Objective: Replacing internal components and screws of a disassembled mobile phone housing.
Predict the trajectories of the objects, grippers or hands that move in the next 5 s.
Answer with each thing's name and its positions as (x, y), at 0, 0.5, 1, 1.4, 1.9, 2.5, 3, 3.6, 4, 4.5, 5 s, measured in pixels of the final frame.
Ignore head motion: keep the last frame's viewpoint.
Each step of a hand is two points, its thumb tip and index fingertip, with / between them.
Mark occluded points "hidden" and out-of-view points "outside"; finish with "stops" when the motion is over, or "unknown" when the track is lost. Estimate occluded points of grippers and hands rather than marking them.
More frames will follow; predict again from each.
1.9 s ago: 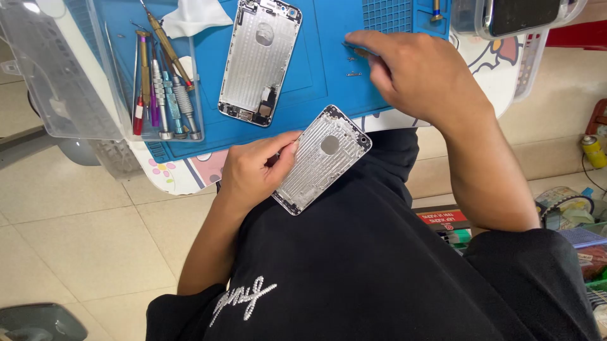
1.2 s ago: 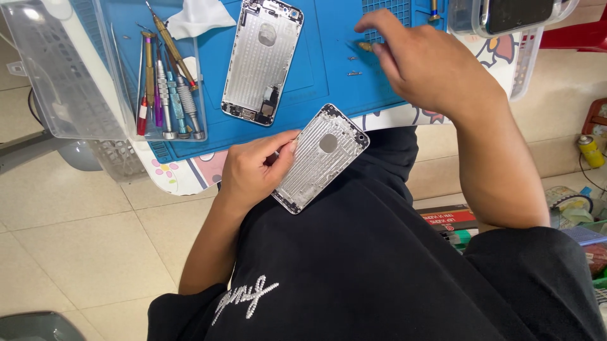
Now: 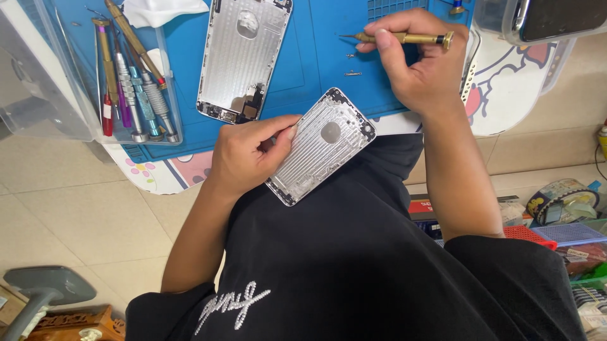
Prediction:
bare silver phone housing: (321, 147) (321, 147) (321, 147) (322, 148) (321, 148) (336, 201) (350, 224) (360, 214) (359, 213) (359, 214) (351, 224)
gold precision screwdriver: (403, 38) (401, 37) (403, 38) (402, 39) (405, 36) (404, 246) (389, 267) (385, 251) (380, 248) (379, 248) (369, 237)
left hand: (291, 128)/(296, 114) (294, 130)/(297, 115) (294, 129)/(298, 116) (294, 130)/(298, 116) (293, 130)/(297, 116) (301, 182)/(304, 162) (313, 208)/(316, 186) (318, 201)/(320, 181) (320, 200)/(323, 178) (321, 201)/(324, 180) (308, 204)/(312, 186)
right hand: (383, 31)/(375, 29) (380, 32)/(374, 36) (381, 31)/(377, 36) (379, 32)/(375, 37) (384, 28)/(377, 34) (379, 244)/(387, 235) (358, 250)/(364, 242) (363, 240)/(366, 240) (355, 242)/(362, 232) (355, 238)/(361, 232) (352, 243)/(368, 235)

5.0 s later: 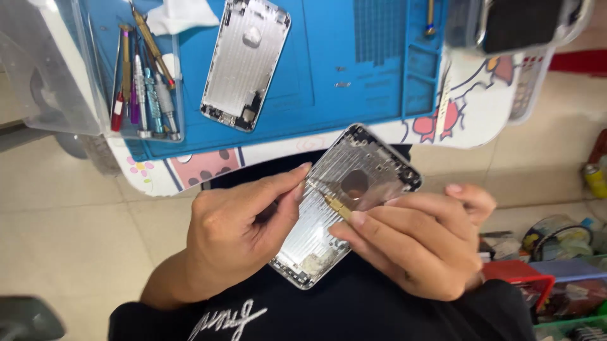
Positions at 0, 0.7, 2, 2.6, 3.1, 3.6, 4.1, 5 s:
bare silver phone housing: (340, 205) (314, 198) (291, 180) (298, 181) (297, 183) (287, 187) (271, 179) (276, 170)
gold precision screwdriver: (358, 223) (346, 215) (306, 201) (312, 202) (382, 207) (468, 172) (486, 128) (378, 73)
small metal bracket: (341, 69) (341, 69) (341, 69) (341, 69) (341, 69) (341, 69) (341, 69) (364, 75)
left hand: (297, 185)/(302, 164) (274, 180)/(276, 160) (250, 174)/(249, 153) (260, 173)/(257, 151) (263, 161)/(273, 146) (239, 155)/(270, 150) (231, 152)/(257, 148) (246, 148)/(262, 140)
right hand: (342, 231)/(357, 218) (325, 225)/(347, 205) (287, 207)/(308, 189) (297, 199)/(314, 193) (354, 223)/(380, 186) (461, 182)/(488, 160) (526, 143)/(492, 118) (365, 78)/(374, 71)

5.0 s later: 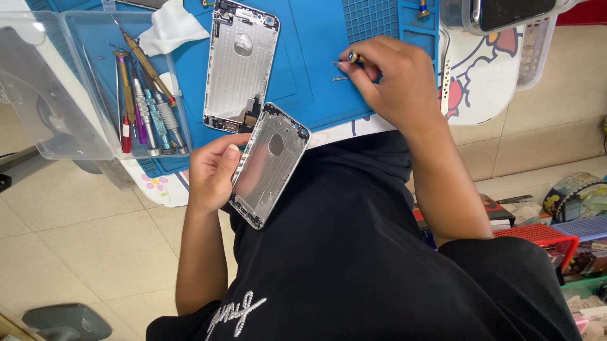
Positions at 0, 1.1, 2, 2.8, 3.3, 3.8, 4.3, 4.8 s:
bare silver phone housing: (268, 165) (289, 190) (291, 233) (303, 224) (321, 220) (333, 209) (335, 209) (341, 208)
gold precision screwdriver: (353, 59) (306, 145) (287, 218) (409, 170) (379, 149) (385, 137) (386, 135) (392, 134)
left hand: (236, 147)/(251, 138) (259, 160)/(287, 157) (268, 185)/(282, 218) (262, 190)/(304, 188) (279, 190)/(311, 183) (295, 197)/(303, 177) (287, 198)/(304, 178) (296, 199)/(306, 175)
right hand: (341, 65)/(348, 57) (308, 157)/(306, 146) (293, 216)/(282, 203) (368, 185)/(395, 177) (375, 248)/(370, 158) (363, 234)/(376, 149) (366, 233)/(375, 147) (370, 237)/(379, 148)

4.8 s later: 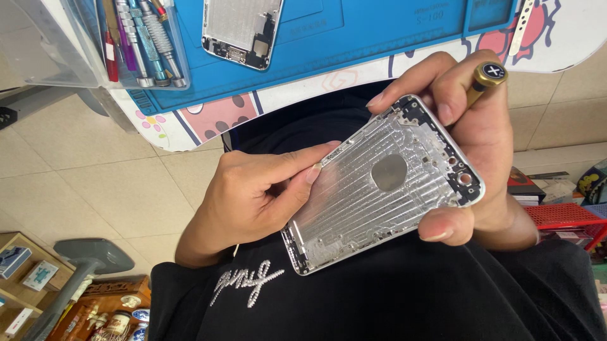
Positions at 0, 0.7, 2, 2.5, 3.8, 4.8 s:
bare silver phone housing: (375, 188) (376, 186) (279, 89) (283, 87) (288, 90) (289, 103)
gold precision screwdriver: (478, 85) (481, 80) outside outside outside outside
left hand: (315, 169)/(330, 138) (309, 167)/(330, 140) (229, 77)/(258, 76) (233, 76)/(262, 73) (234, 78)/(263, 73) (233, 89)/(265, 80)
right hand: (422, 237)/(444, 108) (427, 233)/(448, 103) outside outside outside outside

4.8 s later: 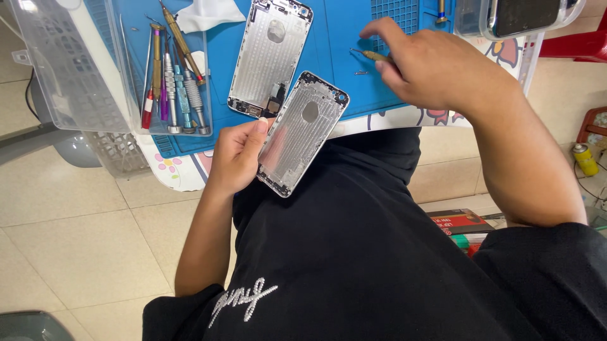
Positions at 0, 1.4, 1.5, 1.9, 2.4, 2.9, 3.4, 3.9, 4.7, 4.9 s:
gold precision screwdriver: (384, 60) (384, 37) (380, 32) (412, 12) (401, 14) (412, 8) (406, 10) (403, 13) (398, 20) (396, 19)
right hand: (383, 66)/(371, 32) (379, 40)/(379, 19) (383, 35)/(380, 27) (389, 12)/(386, 7) (386, 11)/outside (409, 3)/outside (395, 4)/outside (391, 6)/(389, 5) (384, 12)/(385, 12) (385, 13)/(384, 12)

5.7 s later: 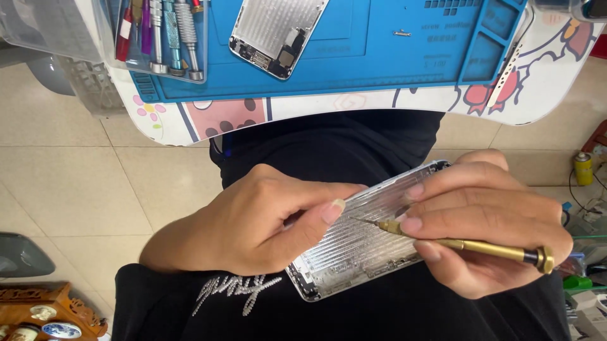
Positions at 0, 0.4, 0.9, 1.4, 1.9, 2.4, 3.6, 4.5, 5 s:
bare silver phone housing: (368, 235) (369, 242) (368, 241) (368, 240) (365, 236) (320, 165) (312, 157) stops
gold precision screwdriver: (457, 243) (446, 255) (442, 253) (440, 252) (437, 248) (470, 105) (497, 15) outside outside
left hand: (337, 207)/(370, 189) (329, 229)/(363, 201) (329, 228)/(362, 199) (327, 226)/(362, 198) (326, 223)/(360, 194) (274, 160)/(291, 134) (269, 152)/(282, 128) (271, 154)/(286, 128) (274, 152)/(287, 128)
right hand: (416, 235)/(419, 223) (407, 250)/(415, 242) (402, 250)/(414, 237) (401, 251)/(414, 235) (401, 247)/(414, 234) (457, 96)/(463, 91) (491, 3)/outside (386, 19)/(370, 8) (426, 5)/outside

